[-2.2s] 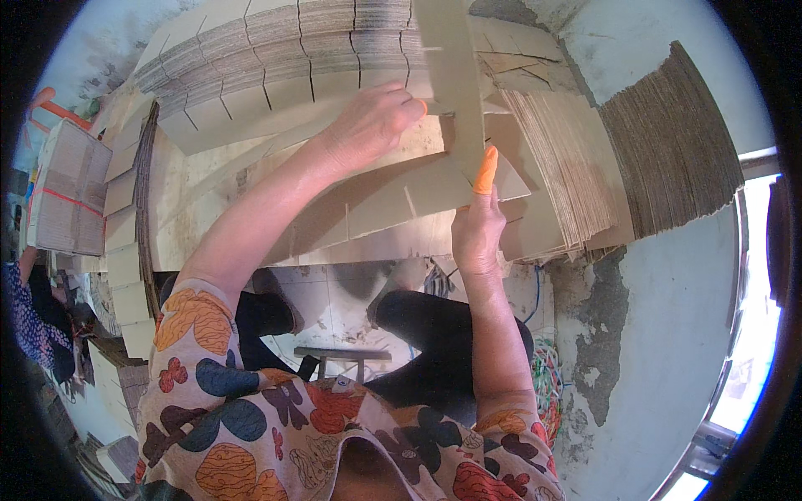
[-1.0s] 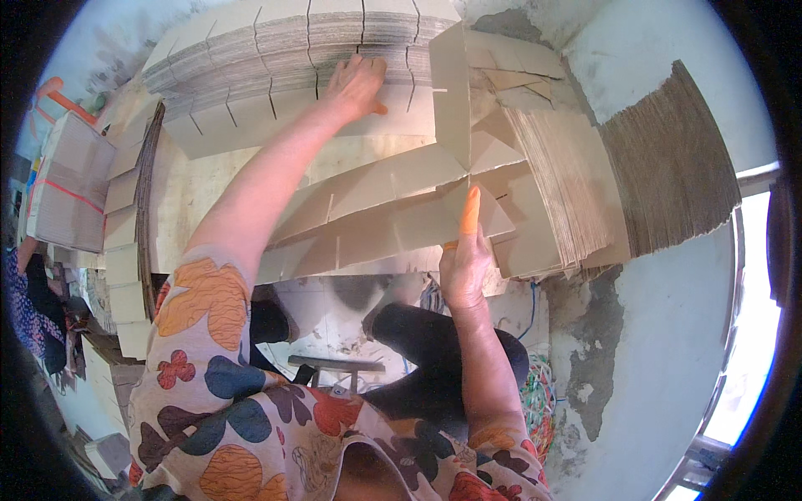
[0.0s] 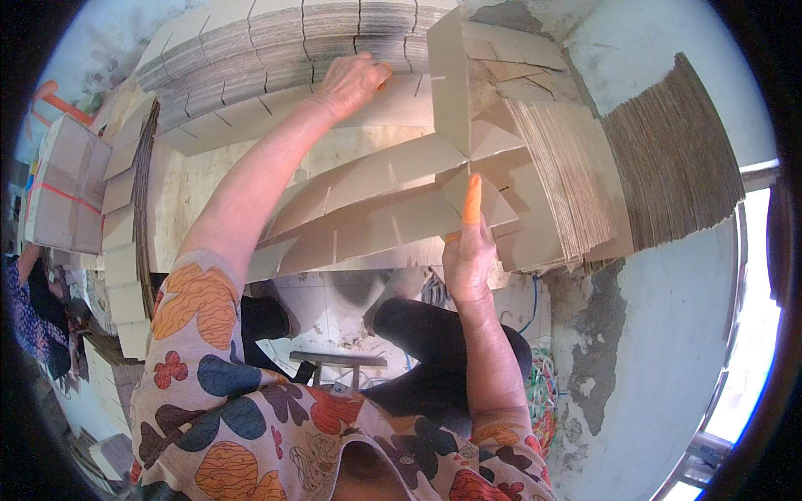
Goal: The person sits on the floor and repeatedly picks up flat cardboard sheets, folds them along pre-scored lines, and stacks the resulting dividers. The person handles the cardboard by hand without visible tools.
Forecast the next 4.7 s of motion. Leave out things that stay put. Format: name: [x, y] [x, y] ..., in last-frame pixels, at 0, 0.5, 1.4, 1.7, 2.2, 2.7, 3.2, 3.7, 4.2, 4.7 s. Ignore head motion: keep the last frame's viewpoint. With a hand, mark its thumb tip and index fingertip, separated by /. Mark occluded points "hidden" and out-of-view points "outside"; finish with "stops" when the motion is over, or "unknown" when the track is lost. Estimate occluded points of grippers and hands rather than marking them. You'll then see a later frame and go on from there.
short slotted cardboard strip: [455, 123] [452, 148] [373, 192] stops
long slotted cardboard strip: [366, 229] [361, 236] [333, 251] [333, 251] [293, 255] [286, 270] [284, 272] [295, 272] stops
long slotted cardboard strip: [361, 177] [361, 181] [262, 258] [262, 258] [262, 258] [262, 258] [262, 258] [262, 258] [262, 258] [291, 217]
long slotted cardboard strip: [305, 109] [317, 119] [274, 184] [274, 184] [274, 184] [274, 184] [274, 184] [284, 173] [285, 167] [249, 190]
short slotted cardboard strip: hidden hidden [520, 174] [526, 178] [442, 174] [423, 189] [409, 202] [390, 209] [381, 208] [375, 224]
left hand: [375, 80]/[379, 77] [402, 96]/[403, 96] [317, 216]/[306, 190] [295, 247]/[285, 225] [339, 248]/[332, 233] [350, 250]/[338, 243] [353, 254]/[340, 241] [318, 150]/[317, 134] [312, 142]/[317, 134] [350, 193]/[332, 181]
right hand: [461, 231]/[477, 179] [456, 236]/[471, 179] [539, 218]/[557, 204] [547, 207]/[563, 196] [503, 215]/[521, 159] [482, 228]/[491, 165] [466, 231]/[470, 168] [444, 228]/[428, 175] [435, 230]/[412, 167] [436, 235]/[420, 169]

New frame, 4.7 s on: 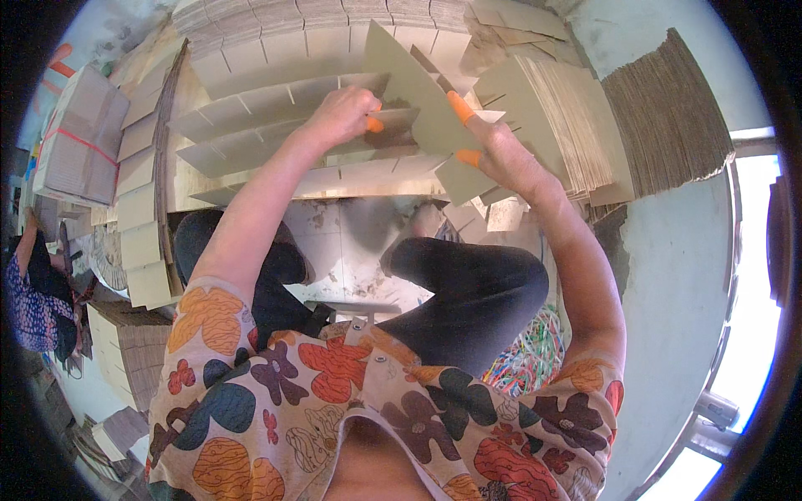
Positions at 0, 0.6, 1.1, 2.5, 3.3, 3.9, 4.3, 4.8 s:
long slotted cardboard strip: [341, 175] [341, 175] [341, 175] [341, 184] [347, 181] [348, 183] [366, 179] [366, 179]
short slotted cardboard strip: hidden [524, 122] [532, 118] [387, 101] [383, 107] [370, 126] [380, 142] [380, 142]
left hand: [380, 126]/[363, 115] [351, 115]/[338, 93] [309, 149]/[297, 134] [361, 170]/[353, 166] [362, 170]/[355, 164] [360, 168]/[355, 161] [359, 178]/[352, 157] [345, 183]/[335, 163]
right hand: [464, 157]/[452, 95] [552, 152]/[567, 138] [561, 147]/[571, 148] [436, 126]/[428, 90] [430, 135]/[432, 120] [421, 160]/[419, 153] [538, 135]/[548, 127] [548, 157]/[567, 152]

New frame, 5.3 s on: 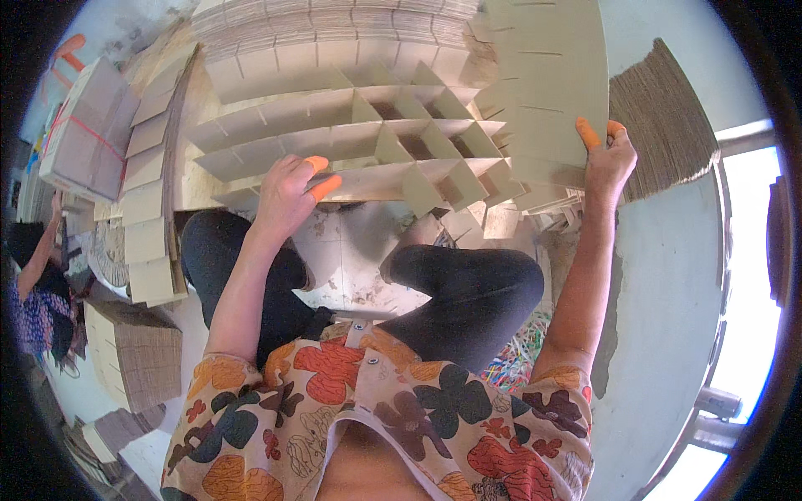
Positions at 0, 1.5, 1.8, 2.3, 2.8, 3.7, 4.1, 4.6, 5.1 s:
long slotted cardboard strip: [363, 183] [343, 188] [343, 190] [345, 187] [351, 187] [336, 188] [313, 190] stops
short slotted cardboard strip: [558, 88] [344, 120] [335, 127] [335, 133] [345, 147] stops
short slotted cardboard strip: [520, 132] [376, 139] stops
short slotted cardboard strip: hidden hidden hidden hidden [524, 132] [463, 77] [310, 115] [304, 115] [297, 134]
left hand: [334, 183]/[323, 166] [334, 178]/[326, 172] [330, 172]/[330, 169] [333, 173]/[326, 170] [334, 179]/[322, 168] [288, 186]/[274, 165] [288, 185]/[281, 181] [294, 183]/[285, 177] [295, 186]/[288, 181]
right hand: [585, 122]/[595, 123] [397, 149]/[392, 124] [380, 161]/[380, 143] [381, 171]/[379, 153] [468, 156]/[488, 126] [510, 99]/[528, 69] [341, 118]/[340, 70] [328, 122]/[327, 94] [318, 136]/[309, 118]

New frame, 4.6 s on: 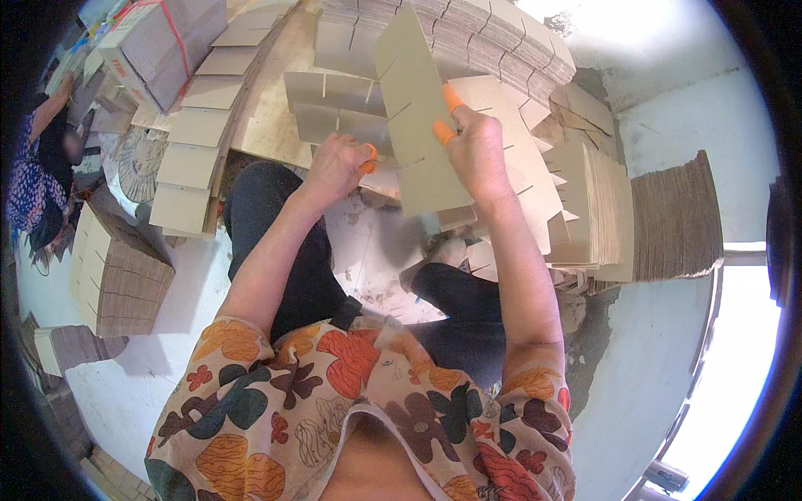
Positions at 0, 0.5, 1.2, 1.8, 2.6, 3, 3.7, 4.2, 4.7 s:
long slotted cardboard strip: [382, 179] [383, 182] [379, 177] [387, 179] [424, 187] [372, 173] [348, 168] [342, 167] [393, 179]
short slotted cardboard strip: [420, 113] [400, 126] [386, 119] [392, 144] [393, 143] hidden hidden hidden hidden
short slotted cardboard strip: [516, 144] [516, 144] [516, 144] [516, 144] [578, 115] [438, 109] [361, 113] [347, 137] [347, 126]
left hand: [371, 168]/[367, 160] [371, 171]/[367, 164] [367, 163]/[363, 160] [367, 169]/[366, 159] [368, 170]/[367, 153] [327, 162]/[323, 142] [328, 157]/[326, 149] [329, 156]/[327, 147] [358, 170]/[369, 120]
right hand: [438, 128]/[445, 103] [419, 136]/[416, 116] [421, 166]/[417, 155] [421, 158]/[430, 148] [586, 170]/[589, 160] [477, 135]/[488, 92] [391, 121]/[388, 89] [369, 160]/[370, 148] [412, 120]/[431, 124]

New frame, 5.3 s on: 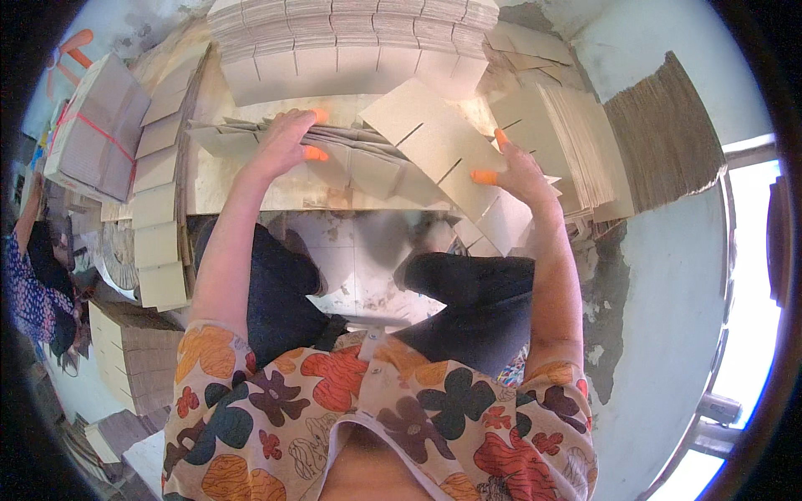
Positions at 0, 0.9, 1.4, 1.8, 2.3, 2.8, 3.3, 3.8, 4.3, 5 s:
short slotted cardboard strip: [445, 148] [545, 140] [580, 119] [485, 113] [448, 69] [523, 64] [516, 67] [512, 69] [504, 66] [500, 69]
assembled cardboard divider grid: [345, 157] [169, 92] [149, 111] [164, 161] stops
long slotted cardboard strip: hidden hidden hidden [341, 71] [341, 71] [341, 71] [367, 89] [360, 99] [378, 111] [380, 114]
left hand: [323, 155]/[324, 121] [136, 222]/[122, 214] [135, 195]/[123, 182] [296, 110]/[277, 97] [415, 61]/[406, 59] [423, 59]/[423, 50] [432, 86]/[438, 83] [437, 105]/[444, 102] [457, 122]/[462, 117] [455, 126]/[459, 121]
right hand: [475, 173]/[499, 130] [570, 140]/[577, 151] [593, 129]/[592, 131] [552, 127]/[540, 112] [469, 127]/[502, 91] [516, 122]/[549, 96] [510, 116]/[542, 90] [508, 120]/[537, 91] [499, 134]/[530, 96] [494, 133]/[524, 96]

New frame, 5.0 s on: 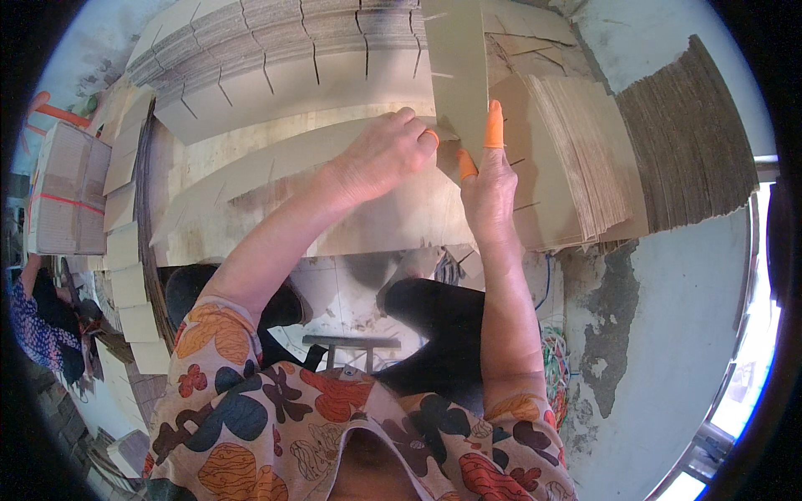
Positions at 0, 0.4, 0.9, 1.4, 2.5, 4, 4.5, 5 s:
short slotted cardboard strip: [459, 75] [463, 76] [452, 78] [464, 64] [463, 66] [450, 90] stops
long slotted cardboard strip: [313, 153] [316, 155] [321, 156] [359, 176] [368, 188] [364, 204] stops
long slotted cardboard strip: hidden hidden [291, 93] [291, 93] [306, 102] [355, 144] [352, 146] [354, 151]
left hand: [412, 152]/[416, 146] [413, 157]/[418, 151] [413, 164]/[421, 155] [391, 69]/[376, 44] [389, 81]/[394, 76] [380, 60]/[381, 43] [385, 57]/[384, 53] [395, 60]/[391, 54]
right hand: [466, 153]/[502, 104] [465, 156]/[498, 106] [463, 161]/[489, 111] [463, 170]/[491, 118] [473, 182]/[491, 124] [461, 205]/[472, 150] [464, 205]/[475, 148] [465, 206]/[479, 147]

